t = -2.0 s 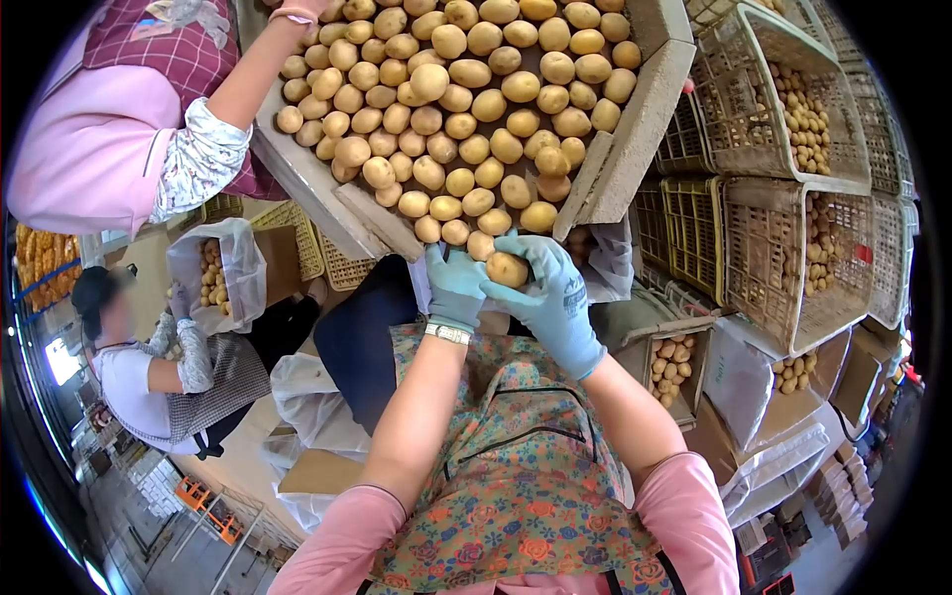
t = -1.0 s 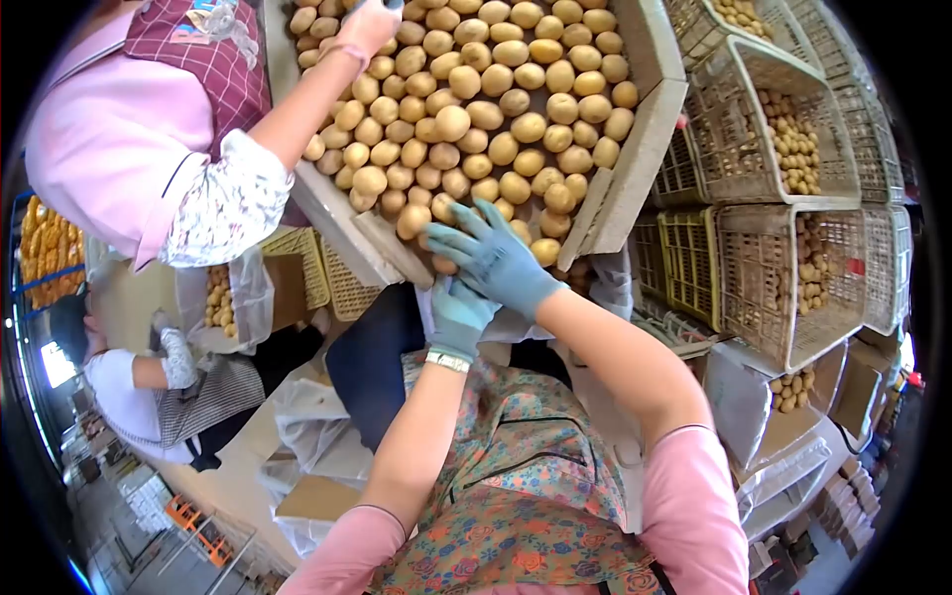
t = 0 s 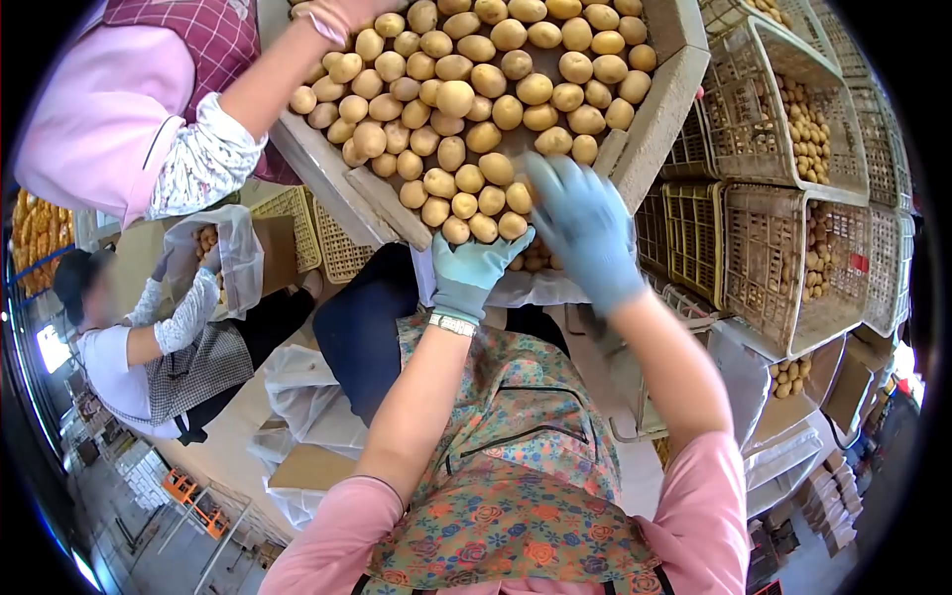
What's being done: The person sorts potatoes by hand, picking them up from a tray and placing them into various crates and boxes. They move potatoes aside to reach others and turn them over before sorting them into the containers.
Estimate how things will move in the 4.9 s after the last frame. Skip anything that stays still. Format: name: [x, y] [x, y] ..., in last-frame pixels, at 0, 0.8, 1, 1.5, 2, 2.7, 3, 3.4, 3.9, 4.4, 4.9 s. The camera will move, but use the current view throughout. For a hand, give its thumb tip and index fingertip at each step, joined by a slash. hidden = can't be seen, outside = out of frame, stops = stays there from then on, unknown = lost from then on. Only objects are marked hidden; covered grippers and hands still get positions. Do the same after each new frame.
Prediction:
small yellow potato: [512, 226] [481, 230] [607, 309] hidden hidden hidden hidden hidden hidden hidden hidden
round yellow potato: hidden hidden hidden [538, 220] [538, 220] [538, 220] [527, 229] [545, 237] [574, 248] hidden hidden
oblong yellow potato: hidden hidden hidden hidden [501, 223] [501, 223] [501, 223] [501, 223] [501, 223] [499, 234] [497, 248]
left hand: [483, 217]/[498, 184] [438, 229]/[478, 207] [447, 215]/[485, 190] [510, 228]/[481, 202] [476, 224]/[488, 203] [445, 219]/[479, 198] [440, 219]/[480, 205] [444, 219]/[480, 207] [460, 214]/[484, 200] [481, 229]/[484, 203] [440, 228]/[493, 217]
right hand: [541, 207]/[533, 169] [492, 253]/[495, 222] [604, 321]/[610, 298] [412, 217]/[394, 191] [646, 256]/[642, 232] [542, 286]/[551, 261] [518, 240]/[527, 229] [541, 253]/[535, 229] [573, 246]/[539, 260] [479, 234]/[472, 203] [531, 244]/[498, 230]

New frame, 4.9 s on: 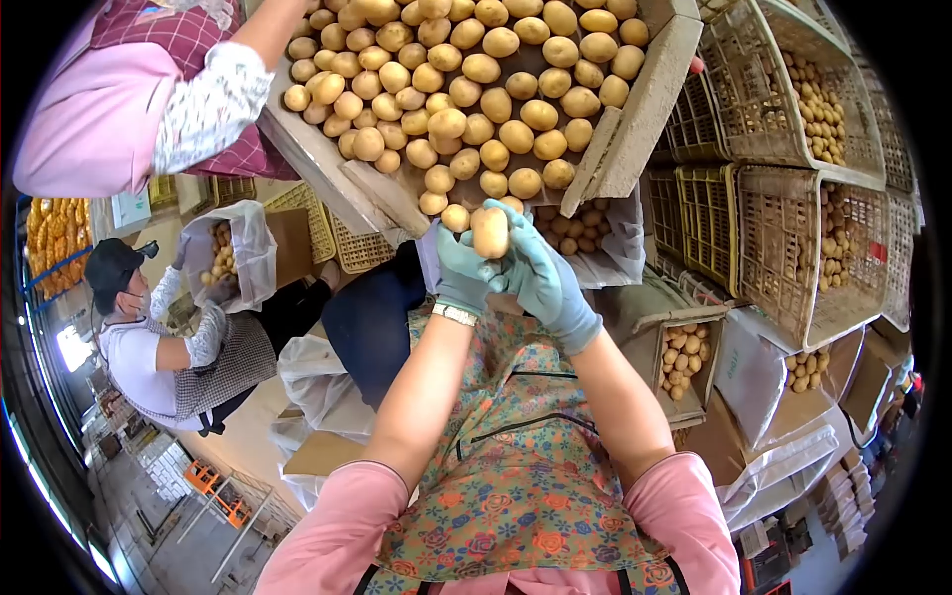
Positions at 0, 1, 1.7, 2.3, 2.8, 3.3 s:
right hand: [521, 227]/[490, 213] [498, 219]/[472, 197] [416, 130]/[410, 117] [515, 111]/[511, 90] [510, 121]/[519, 96] [498, 233]/[495, 177]

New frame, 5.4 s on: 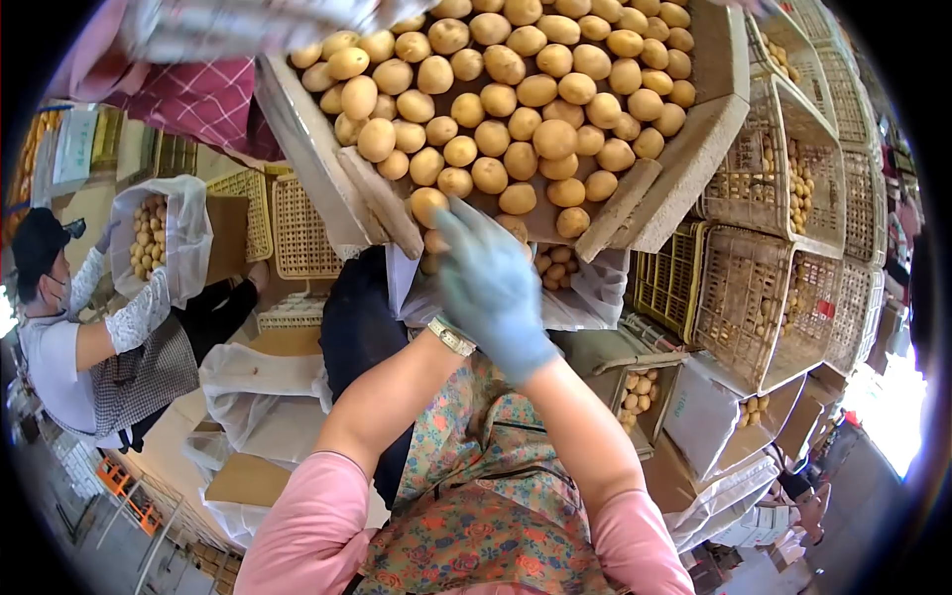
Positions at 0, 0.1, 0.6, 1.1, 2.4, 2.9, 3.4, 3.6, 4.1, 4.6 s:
oblong tan potato: hidden hidden hidden hidden [448, 200] [448, 200] [578, 239] [803, 300] hidden hidden
left hand: [495, 246]/[491, 219] [499, 245]/[481, 220] [491, 265]/[499, 240] [497, 271]/[480, 231] [453, 222]/[497, 203] [439, 229]/[491, 209] [438, 229]/[486, 206] [439, 236]/[479, 216] [441, 236]/[474, 219] [469, 241]/[490, 215]
right hand: [447, 254]/[438, 210] [419, 233]/[398, 193] [490, 199]/[481, 163] [437, 246]/[431, 218] [764, 424]/[770, 410] [510, 221]/[517, 186] [561, 257]/[574, 223] [743, 284]/[733, 243] [494, 252]/[489, 209] [518, 221]/[510, 189]

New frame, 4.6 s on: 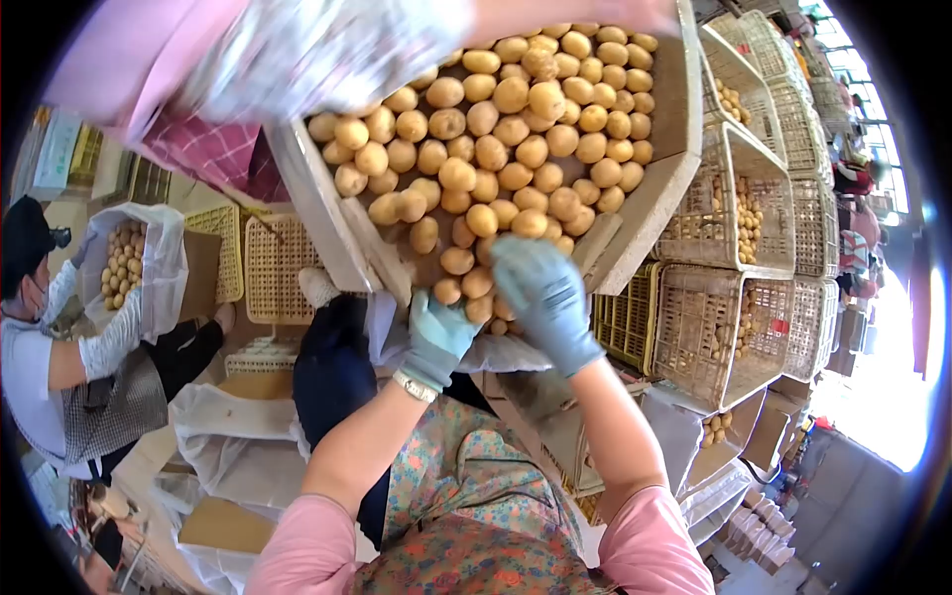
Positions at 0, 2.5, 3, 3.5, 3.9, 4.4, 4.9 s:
left hand: [449, 290]/[468, 266] [425, 282]/[459, 266] [447, 292]/[464, 264] [439, 287]/[468, 265] [427, 278]/[467, 263] [421, 284]/[472, 269] [422, 284]/[463, 262]
right hand: [501, 272]/[494, 244] [455, 303]/[463, 261] [451, 301]/[450, 261] [475, 286]/[459, 248] [560, 281]/[567, 243] [482, 338]/[480, 318] [474, 279]/[465, 234]

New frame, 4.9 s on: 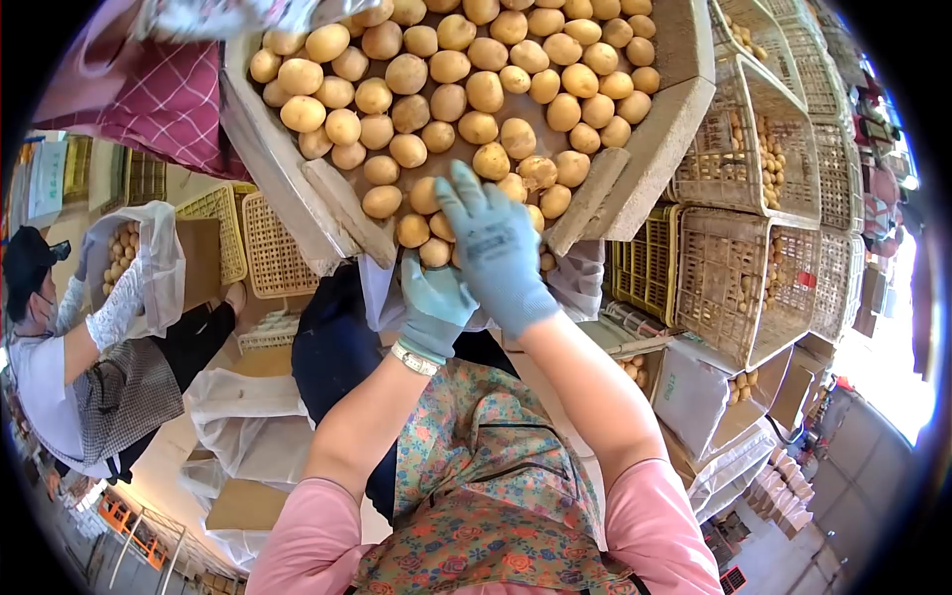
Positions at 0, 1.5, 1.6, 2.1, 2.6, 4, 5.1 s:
blemished yellow potato: [537, 173] [283, 151] [370, 195] [518, 274] [798, 138] hidden hidden
scuffed oval potato: [518, 138] [365, 221] [402, 256] [500, 319] [783, 154] hidden hidden
left hand: [409, 242]/[454, 214] [406, 247]/[461, 214] [392, 244]/[440, 198] [416, 250]/[460, 230] [415, 235]/[470, 205] [406, 241]/[453, 216] [429, 257]/[445, 238]
right hand: [463, 232]/[446, 183] [381, 152]/[356, 100] [458, 170]/[394, 156] [557, 254]/[490, 227] [809, 174]/[781, 150] [459, 199]/[460, 154] [429, 277]/[443, 247]

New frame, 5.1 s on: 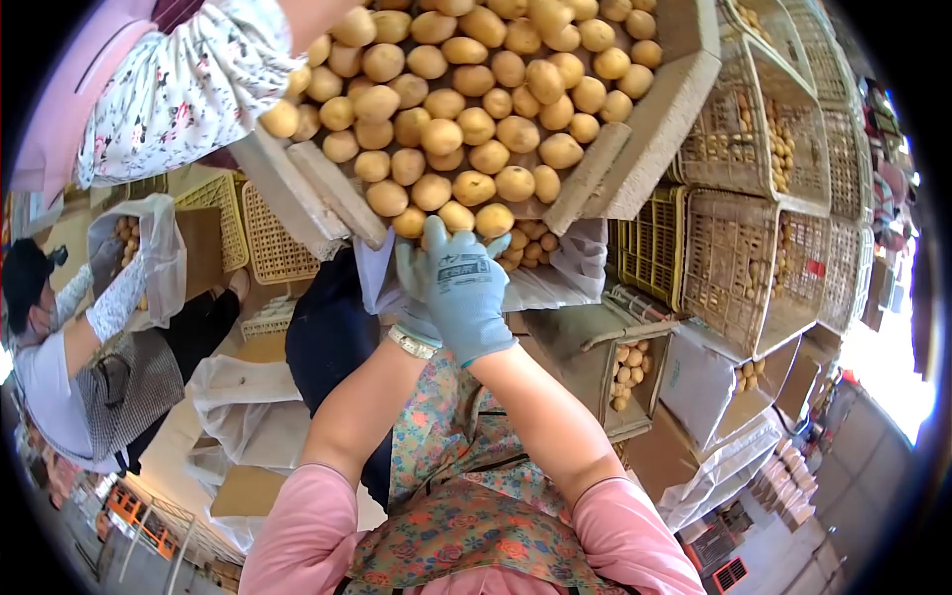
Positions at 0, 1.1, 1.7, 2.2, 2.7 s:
round yellow potato: hidden [462, 269] [462, 256] [414, 230] [406, 220]
round golden potato: [494, 222] [494, 222] [494, 217] [637, 364] hidden
left hand: [422, 238]/[440, 218] [416, 212]/[477, 190] [491, 257]/[445, 201] [394, 218]/[442, 193] [405, 221]/[421, 195]
right hand: [422, 259]/[436, 228] [489, 306]/[499, 257] [474, 227]/[515, 207] [629, 363]/[647, 343] [453, 241]/[439, 195]

